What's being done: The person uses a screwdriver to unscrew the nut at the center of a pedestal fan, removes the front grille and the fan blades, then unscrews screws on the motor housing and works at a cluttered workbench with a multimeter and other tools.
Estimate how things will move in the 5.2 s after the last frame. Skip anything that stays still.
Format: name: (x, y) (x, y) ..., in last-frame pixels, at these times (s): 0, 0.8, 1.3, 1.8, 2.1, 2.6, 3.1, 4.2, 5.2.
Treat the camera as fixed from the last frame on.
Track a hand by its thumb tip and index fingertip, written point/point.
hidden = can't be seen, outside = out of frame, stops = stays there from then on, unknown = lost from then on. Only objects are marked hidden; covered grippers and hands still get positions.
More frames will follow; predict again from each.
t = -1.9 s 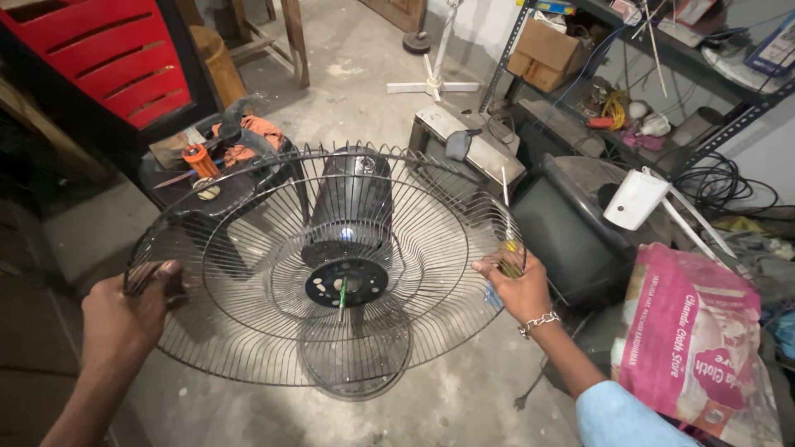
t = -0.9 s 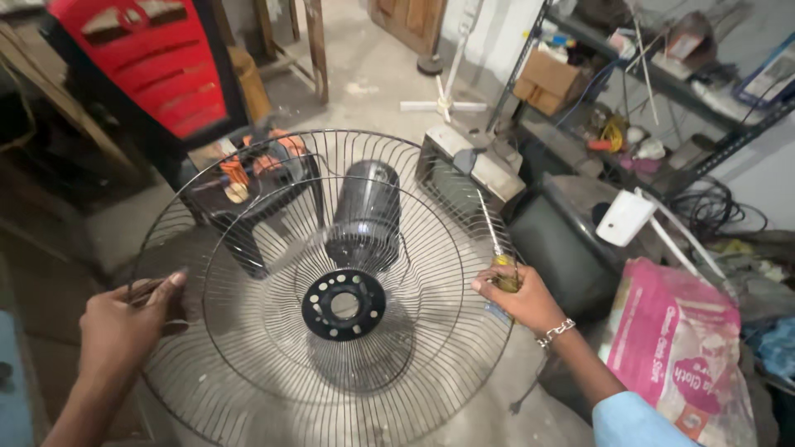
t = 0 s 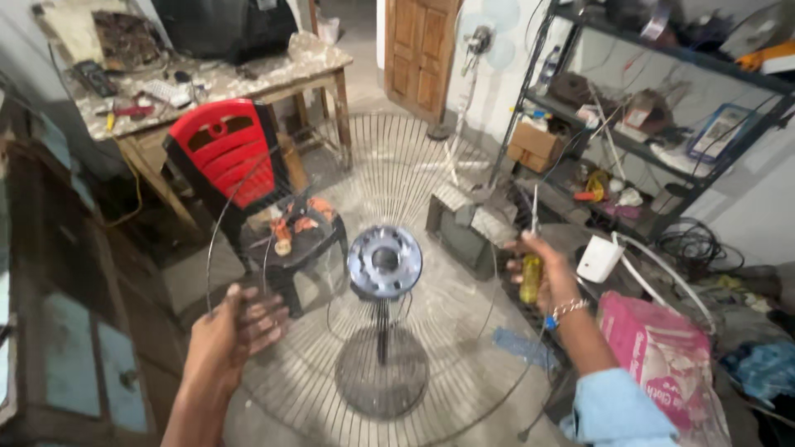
round wire fan grille: (383, 263) (409, 206) (423, 138) (405, 114) (410, 114) (403, 131) (386, 164) (381, 161) (363, 160)
large yellow-handled screwdriver: (532, 258) (526, 233) (547, 185) (481, 172) (441, 202) (478, 147) (478, 169) (471, 212) (442, 147)
left hand: (234, 289)/(256, 293) (274, 220)/(281, 229) (435, 190)/(406, 150) (345, 115)/(409, 105) (357, 119)/(411, 113) (349, 125)/(393, 111) (353, 156)/(388, 141) (340, 154)/(374, 143) (308, 200)/(319, 186)
right hand: (528, 235)/(512, 245) (537, 226)/(510, 220) (553, 185)/(528, 173) (451, 186)/(463, 151) (439, 223)/(446, 176) (461, 184)/(459, 151) (459, 195)/(465, 186) (478, 194)/(470, 203) (440, 127)/(438, 138)

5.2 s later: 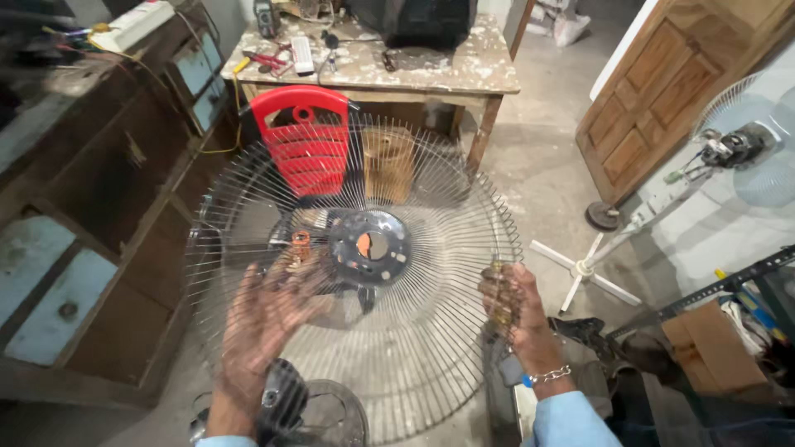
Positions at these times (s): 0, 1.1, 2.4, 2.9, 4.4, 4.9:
round wire fan grille: (365, 252) (305, 253) (310, 205) (353, 209) (370, 212) (349, 219)
large yellow-handled screwdriver: (501, 292) (455, 229) (488, 179) (415, 263) (482, 276) (455, 282)
left hand: (248, 271)/(296, 253) (132, 370)/(161, 361) (257, 279)/(218, 285) (298, 248)/(324, 250) (327, 280)/(290, 262) (313, 268)/(295, 261)
right hand: (518, 264)/(506, 275) (458, 188)/(458, 219) (480, 169)/(479, 168) (407, 298)/(409, 271) (481, 268)/(472, 273) (455, 276)/(446, 279)

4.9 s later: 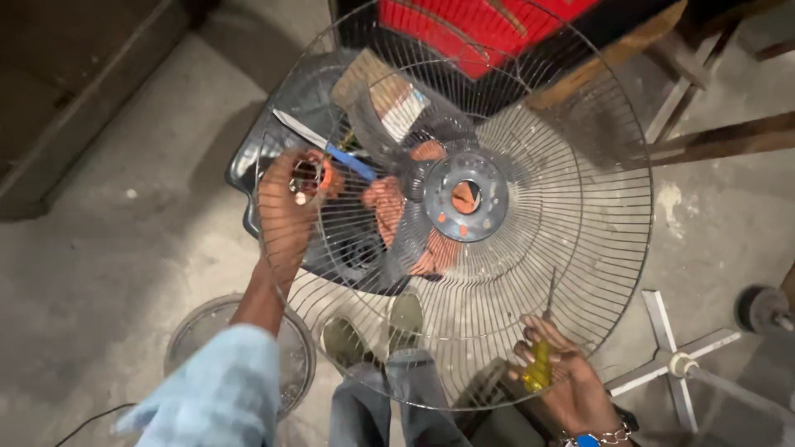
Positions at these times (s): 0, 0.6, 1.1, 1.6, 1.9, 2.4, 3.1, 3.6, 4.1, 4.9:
round wire fan grille: (463, 199) (393, 167) (371, 156) (376, 179) stops
large yellow-handled screwdriver: (540, 354) (501, 301) (501, 275) (489, 279) (543, 256) (395, 233) (518, 223) (569, 150) (527, 163) (552, 161)
orange cylindrical bit holder: (312, 178) (202, 208) (171, 297) (259, 273) (326, 250) (368, 228) (540, 225) (606, 143) (549, 158) (581, 159)
tan plastic stool: (607, 22) (607, 22) (607, 22) (607, 22) (607, 22) (607, 22) (607, 22) (607, 22) (580, 9) (582, 87)
left hand: (337, 188)/(312, 156) (226, 215)/(174, 189) (205, 304)/(117, 288) (296, 291)/(214, 240) (350, 273)/(280, 210) (380, 263)/(344, 179) (496, 261)/(497, 198) (564, 191)/(550, 138) (532, 196)/(511, 155) (552, 198)/(531, 151)
right hand: (551, 359)/(526, 322) (508, 295)/(483, 273) (502, 267)/(478, 249) (475, 249)/(473, 251) (500, 255)/(508, 244) (395, 255)/(395, 230) (578, 207)/(557, 173) (585, 103)/(587, 84) (551, 45)/outside (556, 137)/(555, 100)

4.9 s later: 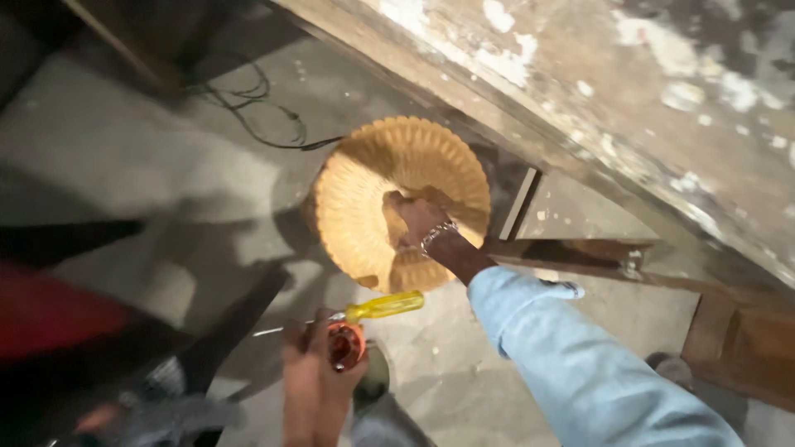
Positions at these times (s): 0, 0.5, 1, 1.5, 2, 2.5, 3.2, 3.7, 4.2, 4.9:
large yellow-handled screwdriver: (358, 310) outside hidden hidden hidden hidden hidden hidden outside outside
orange cylindrical bit holder: (344, 345) outside hidden hidden hidden hidden hidden hidden outside outside
tan plastic stool: (400, 205) (443, 327) outside hidden hidden hidden hidden outside outside outside
left hand: (361, 355)/(328, 305) outside outside unknown
right hand: (402, 245)/(395, 204) (444, 361)/(434, 271) outside unknown

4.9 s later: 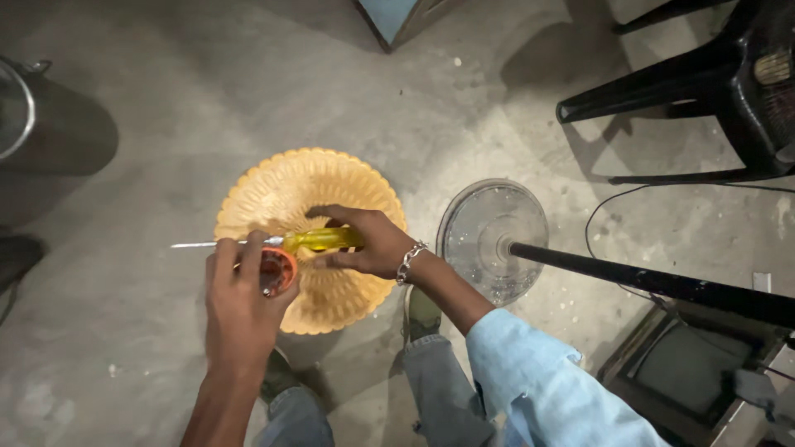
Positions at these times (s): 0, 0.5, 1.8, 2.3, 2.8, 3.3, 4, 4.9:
round wire fan grille: (793, 81) (793, 81) (793, 81) (793, 81) (793, 81) (793, 81) outside outside
large yellow-handled screwdriver: (292, 241) (340, 193) (457, 223) hidden hidden hidden hidden hidden
orange cylindrical bit holder: (275, 271) (256, 254) (311, 257) hidden hidden hidden hidden hidden
left hand: (292, 286)/(264, 233) (278, 268)/(244, 229) (552, 103)/outside outside (744, 223)/(746, 199) (645, 137)/(626, 135) (645, 97)/(630, 104) outside
right hand: (327, 264)/(315, 217) (370, 212)/(366, 189) (584, 83)/(621, 21) outside (740, 234)/(751, 218) (632, 196)/(631, 197) (712, 206)/(689, 203) (648, 135)/(671, 124)

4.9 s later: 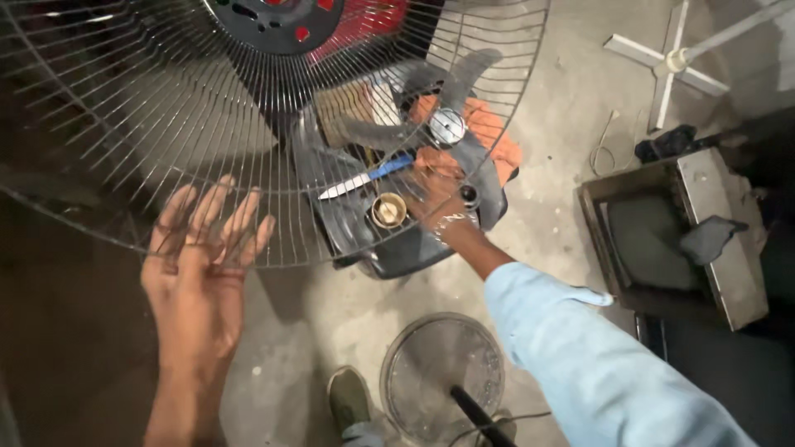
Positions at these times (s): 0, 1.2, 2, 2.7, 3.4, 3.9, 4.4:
round wire fan grille: (261, 43) (368, 56) (381, 9) (342, 64) (323, 64) (342, 71) (337, 53)
blue-handled knife: (368, 178) hidden (436, 217) (445, 165) (420, 61) (415, 51) (438, 14)
small yellow tester screwdriver: hidden (366, 157) (404, 226) (434, 205) (409, 109) (394, 100) (399, 70)
wide paintbrush: (360, 108) (360, 108) (360, 108) (360, 108) (360, 108) (357, 101) (346, 64)
translucent grey fan blades: (447, 125) (447, 125) (447, 125) (447, 125) (447, 125) (447, 125) (451, 102)
left hand: (202, 222)/(192, 186) (330, 223)/(303, 173) (324, 254)/(304, 199) (284, 280)/(270, 234) (269, 236)/(241, 183) (271, 222)/(240, 162) (276, 220)/(248, 166)
right hand: (406, 199)/(405, 174) (373, 184)/(386, 160) (440, 240)/(427, 225) (446, 187)/(446, 176) (420, 82)/(417, 64) (407, 80)/(407, 53) (425, 26)/outside

